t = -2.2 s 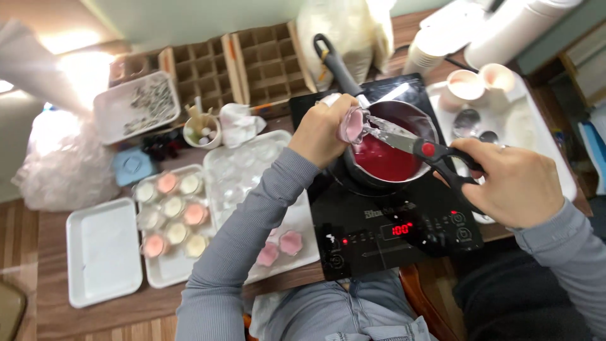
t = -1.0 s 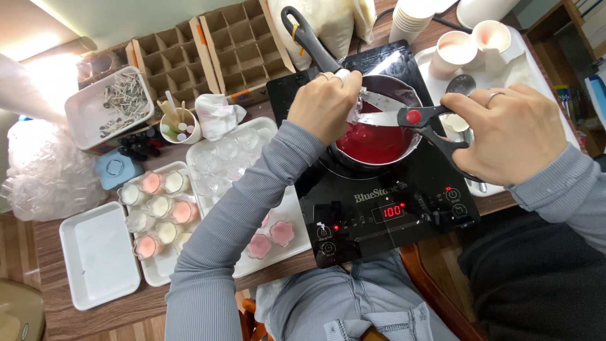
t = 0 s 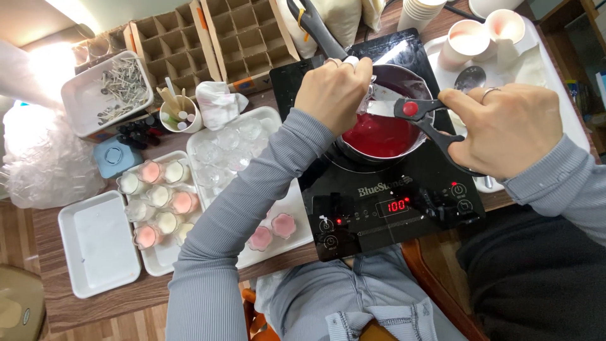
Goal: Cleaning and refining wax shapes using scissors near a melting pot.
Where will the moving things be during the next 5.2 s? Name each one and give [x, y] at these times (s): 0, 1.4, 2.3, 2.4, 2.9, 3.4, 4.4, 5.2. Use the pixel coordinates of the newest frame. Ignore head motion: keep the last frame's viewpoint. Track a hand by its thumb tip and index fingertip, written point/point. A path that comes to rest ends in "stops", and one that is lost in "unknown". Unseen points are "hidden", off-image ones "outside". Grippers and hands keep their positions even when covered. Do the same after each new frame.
black scissors with red pivot: [414, 111] [409, 113] [404, 103] [404, 104] [415, 94] [420, 79] [417, 81] [435, 111]
clear flower-shaped candle cup: [365, 97] [362, 97] [350, 89] [348, 91] [356, 85] [364, 84] [368, 86] [341, 78]
left hand: [344, 94]/[351, 81] [342, 96]/[348, 80] [334, 86]/[338, 68] [335, 90]/[338, 69] [348, 101]/[347, 67] [373, 107]/[367, 67] [380, 117]/[372, 74] [341, 100]/[336, 58]
right hand: [457, 135]/[451, 104] [452, 129]/[446, 105] [444, 120]/[436, 91] [450, 121]/[440, 91] [459, 102]/[461, 77] [482, 79]/[467, 57] [477, 62]/[474, 27] [469, 116]/[475, 96]

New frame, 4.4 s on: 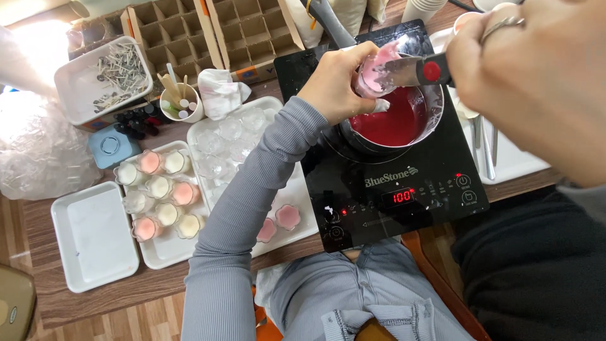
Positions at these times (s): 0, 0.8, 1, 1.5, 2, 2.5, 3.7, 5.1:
black scissors with red pivot: [428, 71] [441, 104] [448, 101] [456, 99] [464, 103] [440, 103] [415, 103] [463, 108]
clear flower-shaped candle cup: [374, 76] [346, 67] [346, 68] [347, 68] [357, 87] [361, 89] [363, 83] [341, 75]
pink wax chunk: hidden hidden hidden hidden [353, 92] [355, 94] hidden [404, 70]
left hand: [386, 109]/[379, 64] [345, 90]/[342, 46] [346, 90]/[341, 49] [349, 89]/[344, 45] [363, 95]/[354, 58] [365, 92]/[365, 60] [351, 88]/[358, 53] [344, 77]/[336, 54]
right hand: [493, 52]/[492, 14] [476, 109]/[483, 88] [467, 129]/[481, 92] [474, 135]/[493, 100] [479, 139]/[490, 98] [462, 136]/[478, 93] [436, 141]/[449, 97] [466, 150]/[482, 114]

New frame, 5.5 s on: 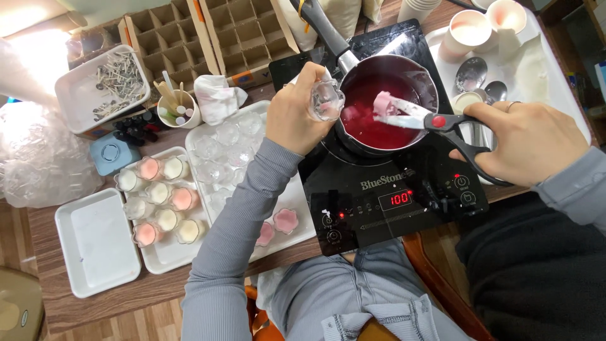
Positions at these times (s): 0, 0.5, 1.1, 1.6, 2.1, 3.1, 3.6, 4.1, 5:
black scissors with red pivot: [443, 124] [455, 113] [452, 115] [425, 106] [433, 120] [460, 113] [439, 118] [452, 118] [454, 118]
clear flower-shaped candle cup: [326, 99] [321, 99] [348, 94] [374, 83] [362, 72] [342, 86] [369, 80] [351, 72] [325, 106]
left hand: [333, 102]/[323, 78] [332, 102]/[317, 77] [350, 85]/[353, 63] [363, 67]/[369, 49] [352, 55]/[352, 46] [362, 102]/[337, 60] [355, 70]/[361, 44] [340, 73]/[337, 42] [350, 123]/[319, 77]
right hand: [453, 158]/[468, 120] [468, 146]/[489, 104] [495, 148]/[492, 105] [469, 137]/[472, 116] [480, 150]/[478, 123] [495, 148]/[487, 109] [449, 150]/[465, 120] [484, 143]/[482, 109] [501, 110]/[481, 91]

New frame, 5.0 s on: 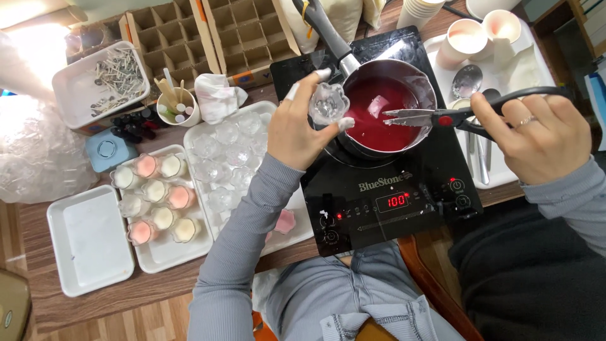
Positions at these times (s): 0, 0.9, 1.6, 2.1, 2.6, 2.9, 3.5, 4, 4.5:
black scissors with red pivot: [453, 119] [406, 141] [415, 147] [446, 124] [445, 128] [450, 123] [384, 143] [423, 141] [428, 138]
clear flower-shaped candle cup: [329, 104] [342, 95] [351, 88] [332, 94] [323, 120] [319, 124] [314, 125] [343, 88] [372, 78]
left hand: [352, 122]/[323, 75] [338, 112]/[337, 66] [328, 102]/[346, 66] [333, 113]/[320, 71] [332, 138]/[311, 102] [330, 143]/[310, 106] [322, 145]/[302, 109] [336, 110]/[334, 67] [358, 98]/[369, 58]
right hand: [499, 113]/[480, 94] [406, 175]/[404, 159] [416, 181]/[424, 161] [481, 131]/[484, 107] [482, 123]/[472, 97] [489, 115]/[481, 94] [393, 176]/[395, 143] [421, 180]/[432, 147] [430, 179]/[428, 158]

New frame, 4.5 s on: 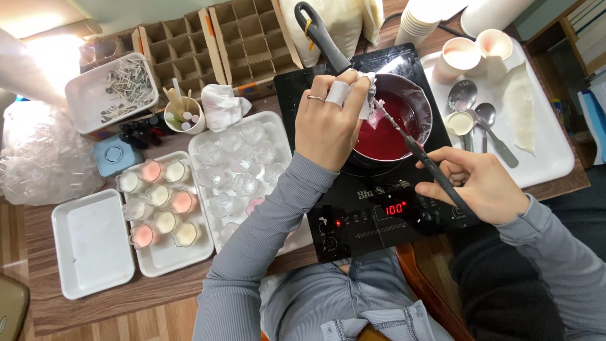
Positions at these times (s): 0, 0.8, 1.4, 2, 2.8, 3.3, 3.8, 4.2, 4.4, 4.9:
black scissors with red pivot: [419, 152] [447, 133] [445, 122] [412, 143] [320, 198] [301, 189] [295, 177] [295, 178] [290, 182] [295, 189]
clear flower-shaped candle cup: [366, 95] [306, 155] [319, 151] [355, 114] [276, 195] [287, 195] [288, 194] [284, 199] stops
flower-shaped cup with pink wax: hidden hidden hidden hidden hidden hidden hidden [243, 240] [249, 238] [256, 226]
left hand: [353, 113]/[363, 77] [316, 168]/[295, 141] [331, 165]/[311, 135] [367, 135]/[348, 96] [279, 212]/[259, 184] [289, 206]/[263, 187] [291, 210]/[264, 188] [251, 234]/[226, 214] [259, 228]/[229, 211] [272, 223]/[251, 211]
right hand: [421, 192]/[419, 171] [488, 128]/[479, 111] [479, 131]/[469, 106] [415, 178]/[399, 172] [330, 228]/[320, 223] [304, 224]/[298, 212] [295, 215]/[291, 184] [296, 217]/[291, 187] [294, 218]/[288, 190] [298, 223]/[293, 193]

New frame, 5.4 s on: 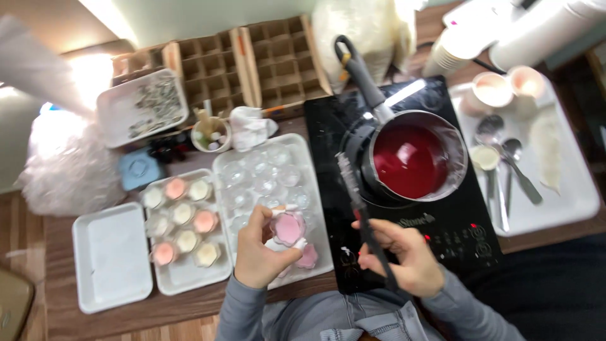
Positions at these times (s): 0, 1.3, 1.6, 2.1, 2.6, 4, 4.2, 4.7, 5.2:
black scissors with red pivot: [362, 216] [433, 152] [434, 149] [430, 144] [429, 148] [440, 145] [444, 146] [453, 155] [455, 157]
flower-shaped cup with pink wax: [288, 228] [368, 126] [369, 127] [371, 130] [378, 128] [387, 125] stops
left hand: [300, 243]/[281, 219] [369, 123]/[371, 108] [370, 120]/[371, 106] [365, 119]/[367, 109] [362, 124]/[372, 109] [381, 112]/[377, 107] [383, 109]/[379, 105] [378, 105]/[378, 101] [389, 108]/[383, 102]
right hand: [364, 261]/[356, 222] [469, 190]/[465, 140] [469, 184]/[469, 132] [473, 178]/[462, 127] [472, 177]/[460, 132] [471, 173]/[463, 145] [470, 174]/[469, 144] [456, 187]/[458, 168] [453, 190]/[456, 173]

